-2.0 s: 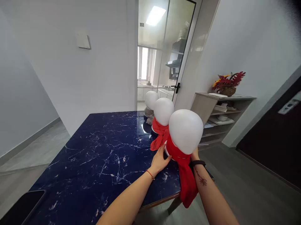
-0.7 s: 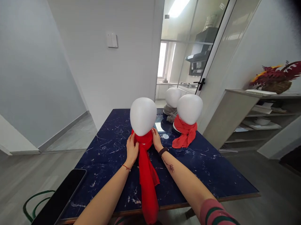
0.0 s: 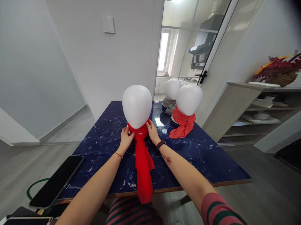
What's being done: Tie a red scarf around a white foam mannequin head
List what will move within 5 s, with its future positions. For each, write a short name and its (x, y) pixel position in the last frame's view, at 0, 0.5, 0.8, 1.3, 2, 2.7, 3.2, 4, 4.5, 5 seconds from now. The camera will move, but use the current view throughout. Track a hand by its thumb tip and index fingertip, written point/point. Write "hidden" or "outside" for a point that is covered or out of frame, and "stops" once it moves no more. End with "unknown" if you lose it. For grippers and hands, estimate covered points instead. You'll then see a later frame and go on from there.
bright red scarf: (142, 154) (142, 155) (142, 155) (142, 155) (141, 154) (142, 153) (142, 153) (141, 152) (139, 144) (139, 146)
left hand: (134, 132)/(132, 128) (131, 132)/(127, 129) (136, 134)/(135, 135) (136, 140)/(137, 138) (132, 138)/(136, 137) (137, 138)/(139, 137) (136, 138)/(137, 138) (134, 140)/(135, 141) (117, 132)/(115, 130) (133, 134)/(137, 134)
right hand: (147, 123)/(147, 119) (146, 124)/(148, 121) (138, 131)/(139, 133) (137, 130)/(138, 131) (138, 130)/(139, 131) (139, 129)/(139, 131) (139, 130)/(139, 131) (138, 130)/(139, 131) (142, 128)/(142, 131) (146, 125)/(146, 130)

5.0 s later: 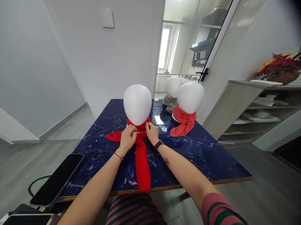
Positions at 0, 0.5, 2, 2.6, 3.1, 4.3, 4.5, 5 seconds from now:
bright red scarf: (140, 144) (136, 143) (133, 144) (136, 141) stops
left hand: (134, 132)/(138, 133) (130, 131)/(129, 129) (130, 130)/(131, 125) (143, 140)/(144, 141) (138, 133)/(140, 134) (130, 131)/(131, 130) (131, 132)/(133, 132) (136, 130)/(136, 128)
right hand: (147, 123)/(146, 129) (157, 120)/(155, 119) (149, 126)/(146, 118) (151, 125)/(148, 123) (154, 122)/(151, 121) (152, 126)/(150, 126) (150, 126)/(148, 122) (148, 126)/(146, 123)

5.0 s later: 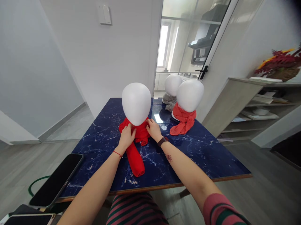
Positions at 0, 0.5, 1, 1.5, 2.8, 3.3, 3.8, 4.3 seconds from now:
white foam mannequin head: (136, 106) (136, 106) (136, 106) (136, 106) (136, 108) (136, 107) (153, 104) (160, 104)
bright red scarf: (135, 141) (135, 142) (134, 143) (134, 144) (134, 146) (133, 149) (135, 139) (136, 141)
left hand: (136, 129)/(135, 127) (139, 135)/(138, 133) (137, 133)/(135, 132) (137, 135)/(134, 133) (136, 135)/(135, 133) (143, 137)/(141, 139) (132, 128)/(134, 131) (139, 136)/(137, 131)
right hand: (148, 125)/(145, 122) (147, 126)/(145, 124) (146, 128)/(144, 126) (142, 130)/(140, 128) (138, 128)/(143, 117) (133, 125)/(142, 118) (143, 117)/(146, 113) (144, 118)/(150, 115)

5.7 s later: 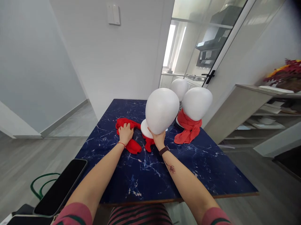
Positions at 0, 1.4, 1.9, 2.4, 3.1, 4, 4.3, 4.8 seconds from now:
white foam mannequin head: hidden (138, 86) (128, 91) (117, 95) stops
bright red scarf: (132, 137) (136, 126) hidden hidden (136, 117) stops
left hand: (133, 127)/(131, 126) (132, 108)/(127, 103) unknown

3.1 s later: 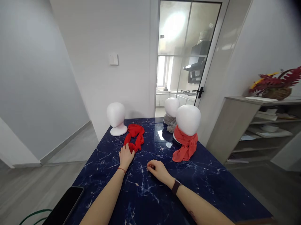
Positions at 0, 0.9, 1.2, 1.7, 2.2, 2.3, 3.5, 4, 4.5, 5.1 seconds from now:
white foam mannequin head: (188, 122) (188, 122) (188, 122) (188, 122) (188, 122) (188, 122) (172, 127) (135, 133) (137, 133) (140, 133)
coral red scarf: (186, 145) (186, 145) (186, 145) (186, 145) (186, 145) (186, 145) (174, 154) (139, 165) (142, 161) (148, 161)
left hand: (133, 149)/(129, 144) (130, 143)/(132, 141) (130, 150)/(133, 149) (132, 165)/(135, 165) (142, 154)/(145, 156) (139, 151)/(142, 152) (145, 153)/(145, 146) (124, 147)/(127, 142) (130, 152)/(129, 152) (145, 167)/(145, 162)
right hand: (149, 167)/(147, 168) (150, 165)/(149, 166) (151, 163)/(151, 165) (157, 158)/(156, 160) (164, 150)/(161, 148) (182, 143)/(181, 140) (182, 146)/(178, 143) (141, 158)/(140, 159) (149, 149)/(146, 150) (153, 148)/(151, 154)

